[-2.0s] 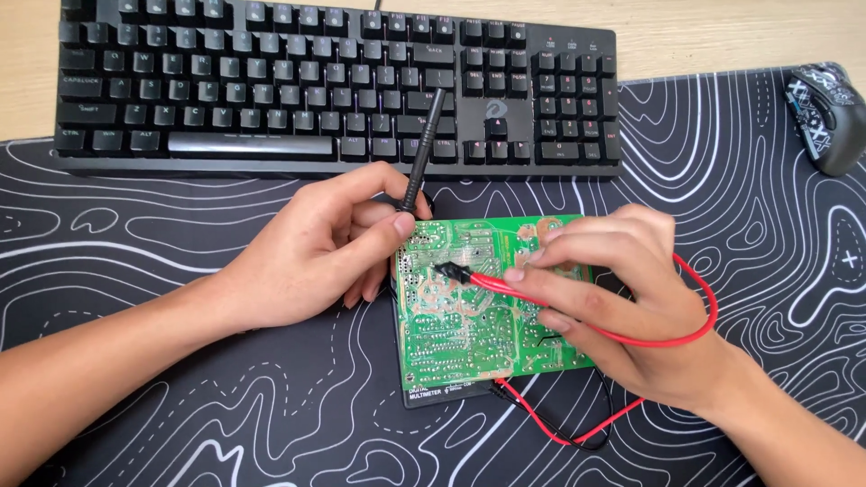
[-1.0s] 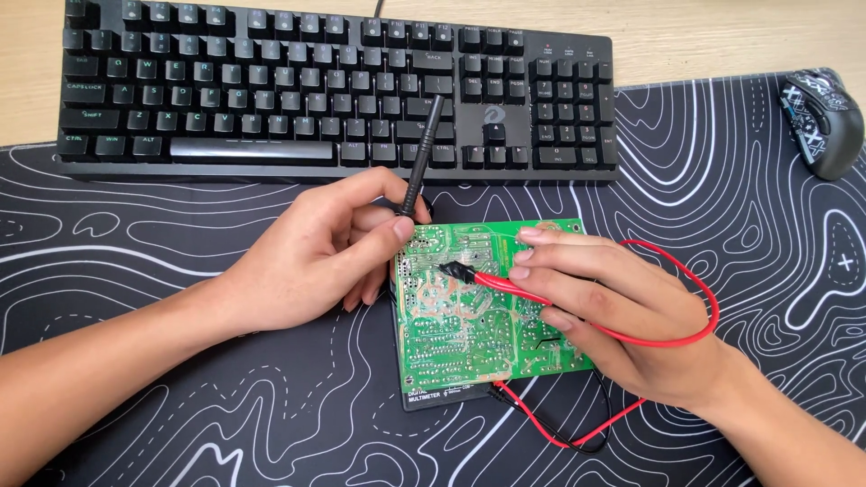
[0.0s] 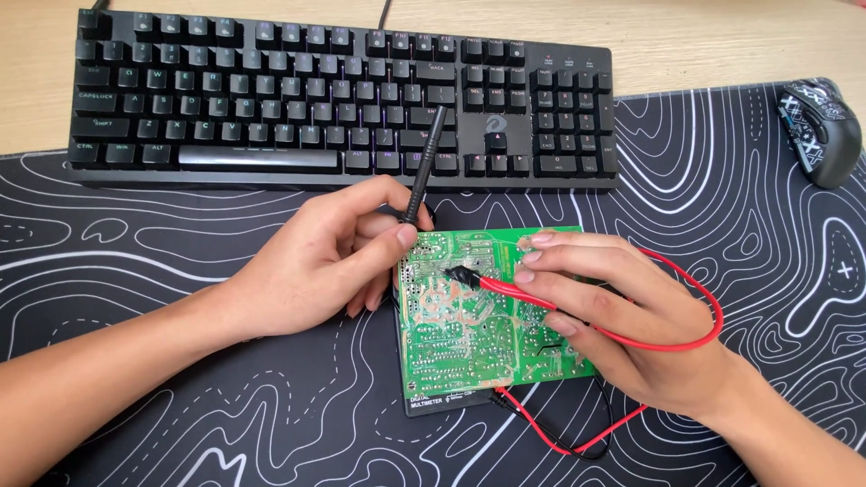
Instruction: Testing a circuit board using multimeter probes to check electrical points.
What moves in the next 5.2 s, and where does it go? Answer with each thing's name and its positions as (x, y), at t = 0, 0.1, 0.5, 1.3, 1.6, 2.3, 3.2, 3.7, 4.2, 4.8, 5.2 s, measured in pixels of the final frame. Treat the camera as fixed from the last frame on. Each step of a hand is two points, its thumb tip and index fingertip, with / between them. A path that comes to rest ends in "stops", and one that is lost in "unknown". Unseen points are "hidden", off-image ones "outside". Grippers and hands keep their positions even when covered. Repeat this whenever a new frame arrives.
red multimeter probe: (505, 289) (505, 288) (508, 285) (505, 283) (504, 282) (504, 283) (502, 287) (506, 294) (502, 299) (502, 307) (505, 308)
right hand: (558, 316)/(523, 285) (557, 315)/(524, 284) (559, 311)/(525, 280) (556, 312)/(521, 280) (557, 309)/(521, 280) (556, 313)/(520, 281) (553, 312)/(517, 280) (558, 323)/(519, 292) (555, 327)/(518, 296) (557, 336)/(519, 309) (562, 336)/(522, 310)

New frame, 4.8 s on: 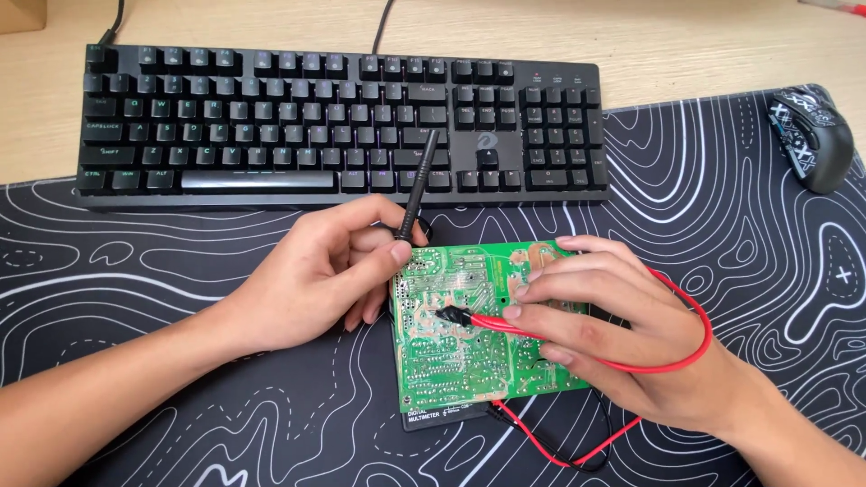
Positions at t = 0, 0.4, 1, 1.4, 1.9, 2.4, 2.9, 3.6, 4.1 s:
red multimeter probe: (495, 323) (498, 323) (491, 357) (489, 356) (491, 355) (499, 352) (507, 346) (516, 318) (513, 336)
right hand: (549, 351)/(512, 325) (554, 352)/(514, 326) (548, 378)/(507, 355) (545, 377)/(504, 354) (549, 375)/(508, 353) (558, 372)/(515, 349) (561, 367)/(522, 340) (556, 336)/(519, 308) (551, 352)/(518, 325)

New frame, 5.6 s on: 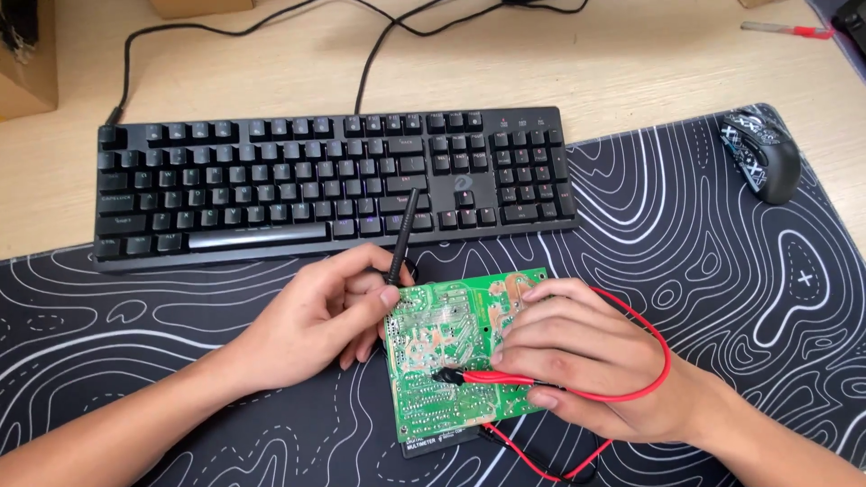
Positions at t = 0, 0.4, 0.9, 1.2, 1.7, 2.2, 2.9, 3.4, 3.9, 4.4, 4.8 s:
red multimeter probe: (491, 377) (493, 377) (495, 377) (496, 375) (506, 371) (513, 367) (511, 383) (496, 394) (512, 385) (508, 389) (484, 417)
right hand: (531, 399)/(495, 369) (531, 392)/(515, 373) (530, 390)/(527, 369) (534, 384)/(532, 367) (543, 380)/(536, 361) (553, 378)/(538, 356) (551, 393)/(549, 377) (532, 400)/(536, 384) (551, 392)/(554, 382) (549, 406)/(519, 368) (509, 432)/(479, 412)

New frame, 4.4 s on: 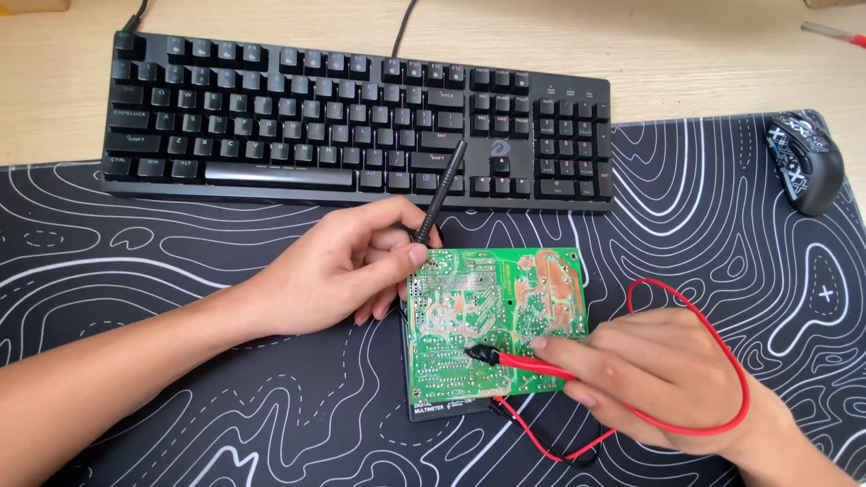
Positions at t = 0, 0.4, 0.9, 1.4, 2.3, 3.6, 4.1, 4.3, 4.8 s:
red multimeter probe: (529, 364) (504, 388) (511, 377) (526, 369) (515, 376) (515, 375) (521, 373) (529, 371) (541, 365)
right hand: (571, 385)/(544, 344) (529, 406)/(500, 383) (525, 393)/(501, 369) (548, 400)/(513, 367) (510, 403)/(491, 373) (528, 394)/(491, 365) (538, 391)/(498, 362) (545, 392)/(504, 361) (554, 384)/(518, 357)

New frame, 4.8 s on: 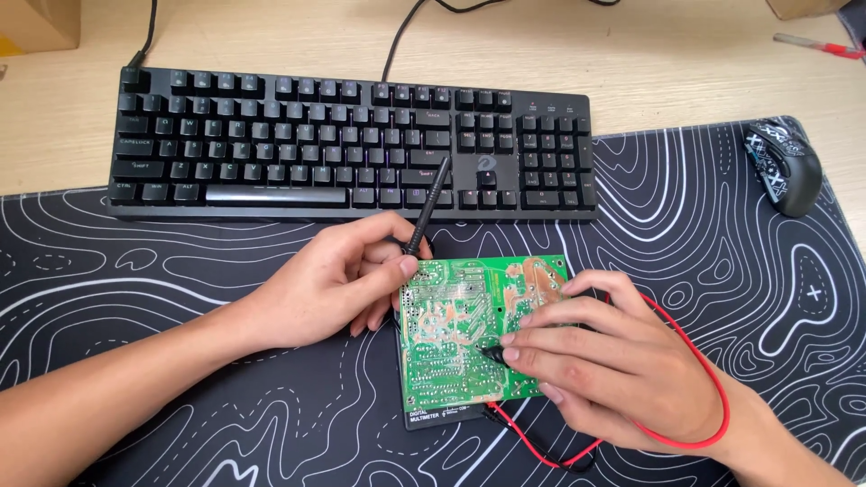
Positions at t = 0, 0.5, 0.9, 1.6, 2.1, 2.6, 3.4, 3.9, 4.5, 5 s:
red multimeter probe: (532, 371) (546, 369) (558, 374) (575, 366) (578, 362) (573, 363) (568, 364) (562, 362) (557, 368) (569, 359)
right hand: (545, 388)/(509, 363) (551, 382)/(519, 363) (544, 388)/(527, 361) (561, 380)/(541, 349) (562, 368)/(543, 343) (560, 368)/(540, 354) (562, 372)/(538, 357) (555, 372)/(530, 356) (553, 380)/(524, 362) (561, 373)/(537, 356)

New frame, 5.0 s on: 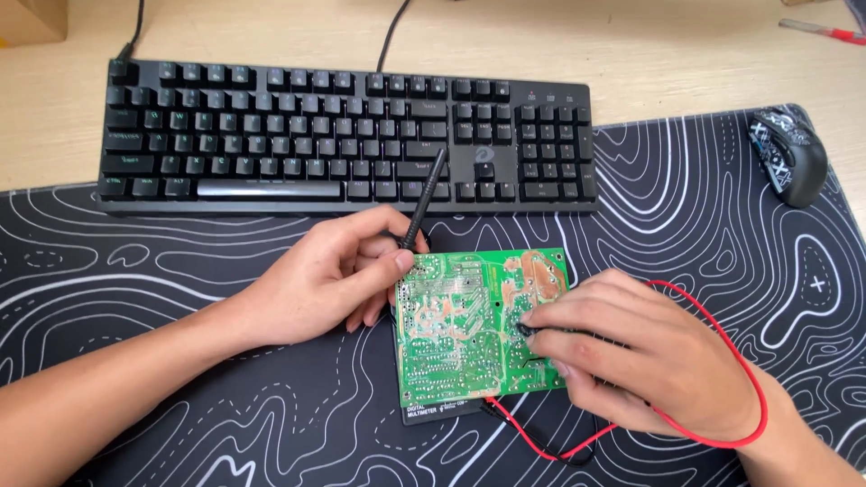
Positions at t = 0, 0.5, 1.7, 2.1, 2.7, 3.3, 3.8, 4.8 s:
red multimeter probe: (567, 354) (568, 358) (568, 353) (547, 359) (539, 348) (531, 349) stops
right hand: (559, 369)/(535, 352) (560, 370)/(537, 353) (559, 370)/(537, 347) (542, 383)/(514, 357) (535, 373)/(506, 344) (527, 374)/(498, 346) stops

